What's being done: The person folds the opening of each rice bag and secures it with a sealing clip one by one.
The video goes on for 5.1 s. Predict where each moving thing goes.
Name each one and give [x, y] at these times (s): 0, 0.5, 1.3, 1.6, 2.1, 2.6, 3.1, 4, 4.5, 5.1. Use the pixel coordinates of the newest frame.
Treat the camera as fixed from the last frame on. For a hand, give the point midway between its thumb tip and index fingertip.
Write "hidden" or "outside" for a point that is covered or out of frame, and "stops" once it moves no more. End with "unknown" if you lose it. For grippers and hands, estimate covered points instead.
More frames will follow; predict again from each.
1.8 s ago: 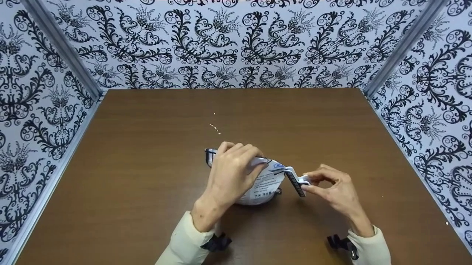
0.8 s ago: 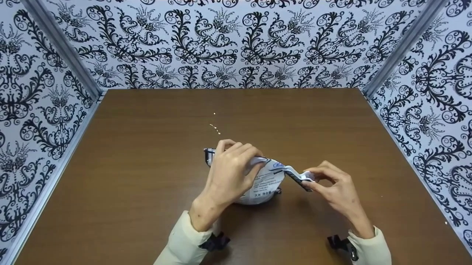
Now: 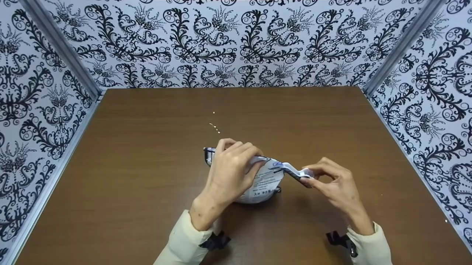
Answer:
white and black sealing clip: [294, 172] [294, 172] [294, 171] [293, 171] [293, 170] [292, 168] [289, 167] [287, 166] stops
right hand: [305, 178] [304, 177] [304, 177] [304, 176] [304, 176] [304, 175] [300, 174] [298, 174] stops

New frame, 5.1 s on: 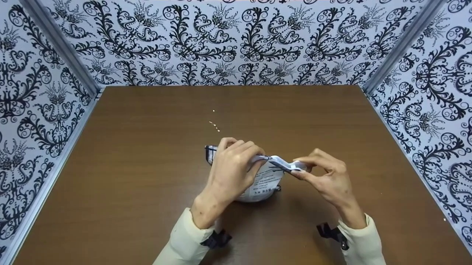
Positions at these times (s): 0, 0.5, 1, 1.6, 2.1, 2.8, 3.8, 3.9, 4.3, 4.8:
white and black sealing clip: [285, 164] [283, 163] [281, 163] [280, 162] [278, 161] [278, 161] [276, 160] stops
right hand: [296, 171] [295, 171] [293, 170] [292, 169] [290, 168] [290, 167] [288, 167] stops

